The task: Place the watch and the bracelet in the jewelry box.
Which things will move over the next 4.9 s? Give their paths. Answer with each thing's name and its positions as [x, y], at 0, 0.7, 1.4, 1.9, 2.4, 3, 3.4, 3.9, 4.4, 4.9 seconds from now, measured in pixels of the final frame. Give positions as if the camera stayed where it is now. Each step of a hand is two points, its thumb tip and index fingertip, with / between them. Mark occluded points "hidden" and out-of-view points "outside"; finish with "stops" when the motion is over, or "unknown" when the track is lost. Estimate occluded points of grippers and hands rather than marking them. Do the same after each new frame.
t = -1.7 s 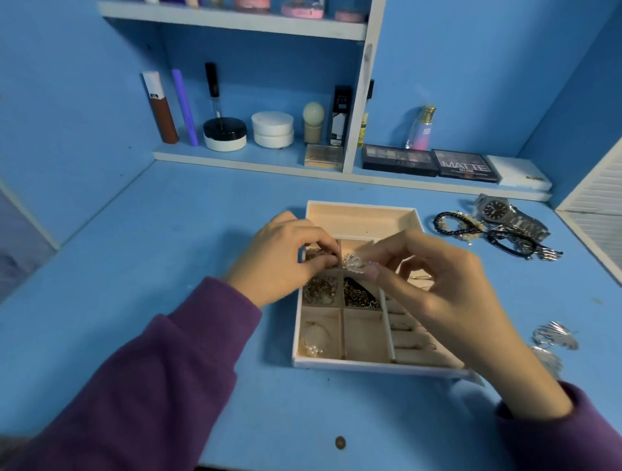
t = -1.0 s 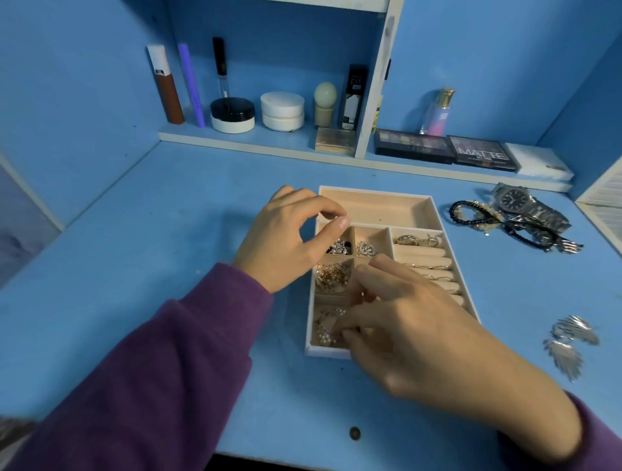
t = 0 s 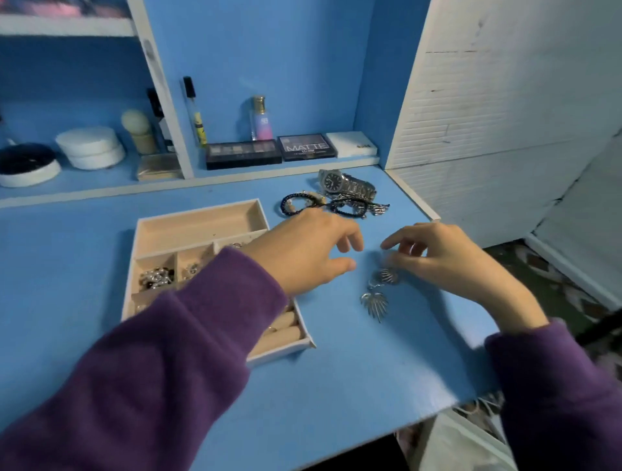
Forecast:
silver fan-shaped earring: [388, 276] [393, 243] [248, 263] [199, 308] [193, 349] [199, 357] stops
silver fan-shaped earring: [374, 305] [377, 306] [191, 308] [190, 350] hidden hidden hidden hidden hidden hidden
small silver earring: [374, 284] [374, 284] [374, 284] [374, 284] [374, 284] [374, 284] [374, 284] [338, 284] [213, 243] [172, 270]
left hand: [361, 260]/[366, 246] [382, 292]/[381, 291] [196, 304]/[196, 307] [200, 330]/[207, 325] [177, 270]/[185, 267] [164, 245]/[180, 239] [172, 246]/[179, 240] [167, 244]/[177, 241] [144, 232]/[159, 233] [129, 228]/[147, 223]
right hand: [382, 256]/[378, 251] [390, 233]/[388, 236] [244, 252]/[243, 252] [201, 299]/[200, 296] [199, 333]/[208, 335] [255, 277]/[251, 278] [347, 294]/[332, 273] [346, 287]/[319, 271] [228, 240]/[212, 238] [189, 252]/[175, 251]

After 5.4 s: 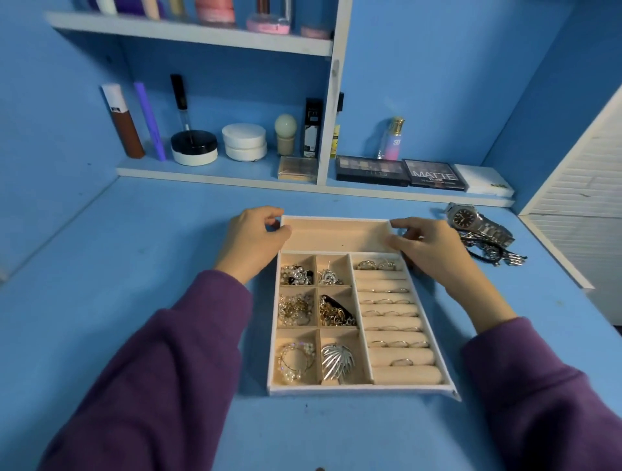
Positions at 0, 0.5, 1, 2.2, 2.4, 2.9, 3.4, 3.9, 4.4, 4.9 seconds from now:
pink jewelry box tray: [348, 299] [351, 312] stops
silver metal wristwatch: [475, 223] [475, 223] [475, 223] [474, 199] [461, 187] [353, 189] [341, 182] [356, 193] [354, 193] [346, 215]
left hand: [290, 220]/[284, 202] [292, 231]/[295, 217] [353, 207]/[357, 195] [445, 214]/[454, 180] [456, 200]/[468, 173] [344, 180]/[353, 183] [312, 164]/[328, 167] [360, 198]/[363, 196] [357, 193]/[360, 196] [349, 191]/[361, 211]
right hand: [386, 231]/[388, 221] [390, 239]/[394, 229] [417, 218]/[418, 220] [483, 202]/[484, 204] [471, 193]/[471, 199] [366, 193]/[351, 190] [365, 200]/[362, 202] [379, 214]/[356, 220] [357, 202]/[352, 210] [346, 235]/[336, 225]

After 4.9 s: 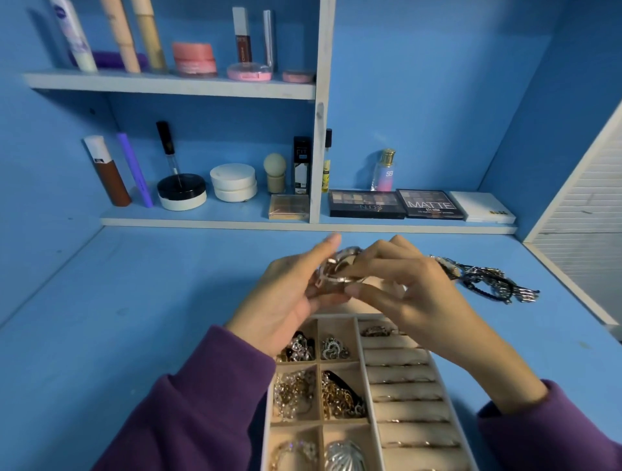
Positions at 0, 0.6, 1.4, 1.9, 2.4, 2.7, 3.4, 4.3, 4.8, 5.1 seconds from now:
silver metal wristwatch: [340, 269] [369, 263] [374, 287] [375, 291] stops
black braided cord bracelet: [478, 279] [478, 279] [478, 279] [478, 279] [432, 266] [489, 252] [506, 243] [313, 265] [303, 297] [312, 296]
left hand: [342, 240]/[357, 258] [387, 276]/[383, 239] [378, 304]/[366, 287] [379, 300]/[389, 281] [411, 267]/[408, 266] [432, 267]/[441, 264] [484, 251]/[485, 256] [273, 267]/[296, 269] [261, 272]/[290, 263] [297, 297]/[311, 275]
right hand: [342, 290]/[331, 278] [379, 263]/[369, 257] [381, 277]/[379, 266] [461, 253]/[441, 247] [432, 272]/[430, 265] [502, 217]/[496, 221] [520, 218]/[513, 220] [321, 236]/[324, 233] [324, 283]/[305, 274] [336, 274]/[332, 270]

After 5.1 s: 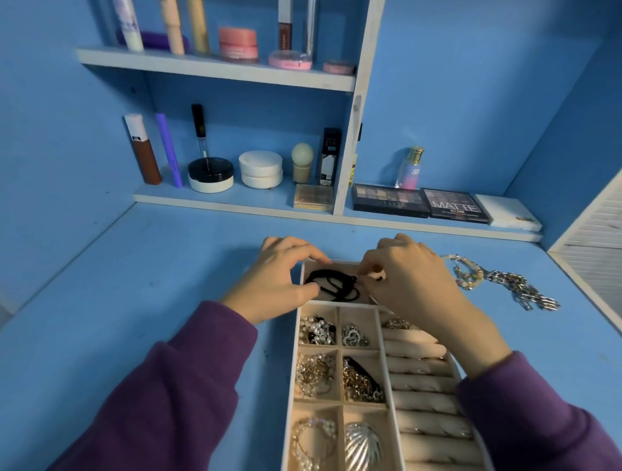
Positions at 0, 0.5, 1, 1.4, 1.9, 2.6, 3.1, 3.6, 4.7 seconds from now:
pale beaded bracelet: [464, 272] [454, 272] [437, 225] [351, 250] [331, 284] [336, 289] stops
silver link chain: [522, 289] [522, 289] [522, 289] [522, 289] [522, 289] [522, 289] [506, 277] [499, 224] [491, 67]
left hand: [320, 285]/[336, 264] [314, 275]/[330, 240] [318, 262]/[327, 231] [347, 260]/[343, 244] [319, 265]/[324, 263] [324, 262]/[339, 269] [385, 267]/[399, 271] [415, 225]/[429, 202] outside
right hand: [359, 266]/[354, 262] [443, 259]/[454, 261] [448, 217]/[449, 222] [364, 234]/[363, 238] [348, 277]/[342, 275] [369, 261]/[362, 259] [523, 288]/[509, 274] [506, 166]/[513, 159] [423, 178]/[405, 161]

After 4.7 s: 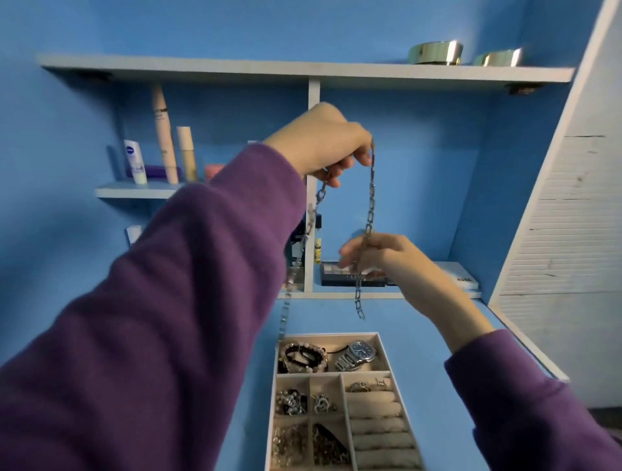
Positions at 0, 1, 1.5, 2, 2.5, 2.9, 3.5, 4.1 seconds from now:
pink jewelry box tray: [337, 418] [337, 418] [337, 418] [337, 418] [337, 418] [337, 418] [329, 404] [322, 391]
silver link chain: [367, 209] [330, 299] [326, 329] [335, 359] stops
left hand: [367, 149]/[370, 164] [303, 319]/[310, 313] [333, 360]/[331, 336] [331, 349]/[338, 344] [326, 333]/[344, 318] [327, 327]/[341, 324] [278, 320]/[286, 324] [252, 357]/[251, 357]
right hand: [357, 265]/[342, 255] [340, 270]/[340, 273] [329, 308]/[328, 307] [345, 356]/[335, 353] [370, 340]/[346, 336] [371, 338]/[351, 327] [402, 329]/[395, 329] [397, 350]/[386, 332]

